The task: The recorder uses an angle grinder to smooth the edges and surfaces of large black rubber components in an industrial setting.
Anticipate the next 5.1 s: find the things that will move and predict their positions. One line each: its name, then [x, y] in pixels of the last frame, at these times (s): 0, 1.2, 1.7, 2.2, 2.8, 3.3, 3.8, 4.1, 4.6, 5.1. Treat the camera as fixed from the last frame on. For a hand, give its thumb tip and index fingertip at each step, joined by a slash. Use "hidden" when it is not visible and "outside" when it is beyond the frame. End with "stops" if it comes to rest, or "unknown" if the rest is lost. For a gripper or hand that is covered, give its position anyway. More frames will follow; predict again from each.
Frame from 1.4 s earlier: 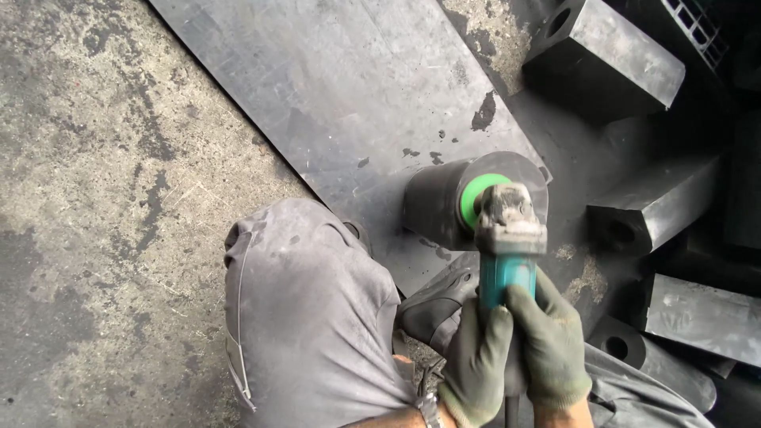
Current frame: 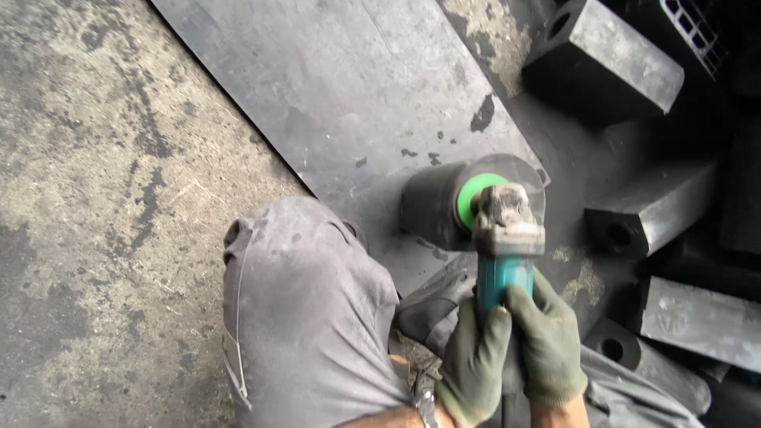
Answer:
teal angle grinder with green disc: [507, 252] [520, 276] [507, 261] [542, 277] [539, 231] [526, 237] [534, 238] [529, 243] [543, 231] [521, 245]
left hand: [503, 345]/[499, 326] [508, 336]/[507, 323] [506, 335]/[504, 325] [546, 351]/[521, 322] [541, 296]/[534, 283] [547, 289]/[543, 279] [541, 303]/[536, 284] [540, 300]/[526, 270] [544, 296]/[531, 275] [538, 310]/[531, 282]
right hand: [512, 297]/[501, 272] [521, 312]/[518, 285] [514, 302]/[511, 272] [554, 292]/[536, 279] [532, 241]/[528, 236] [523, 254]/[521, 241] [515, 265]/[513, 250] [514, 264]/[513, 248] [528, 239]/[527, 231] [516, 260]/[514, 245]

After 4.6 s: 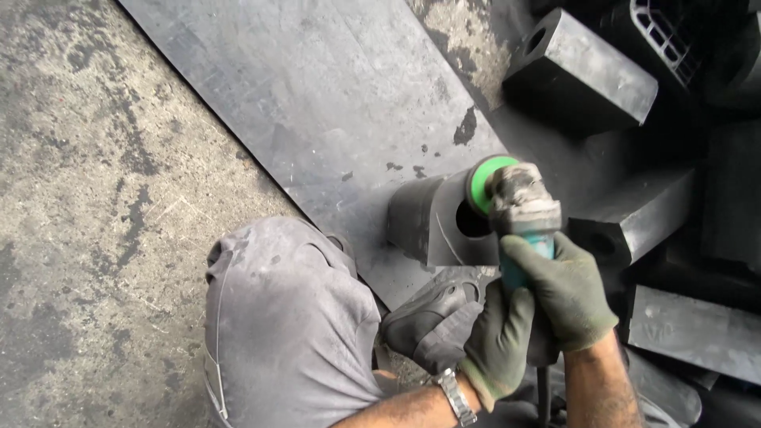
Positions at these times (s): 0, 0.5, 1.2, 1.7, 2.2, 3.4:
teal angle grinder with green disc: [526, 233] [504, 247] [501, 253] [503, 249] [511, 244] [504, 259]
left hand: [526, 297]/[515, 277] [521, 311]/[515, 283] [524, 305]/[524, 293] [524, 315]/[523, 300] [526, 315]/[522, 300] [530, 312]/[525, 296]
right hand: [511, 241]/[510, 233] [500, 262]/[498, 247] [490, 276]/[494, 255] [493, 270]/[493, 253] [497, 271]/[495, 252] [496, 280]/[497, 260]

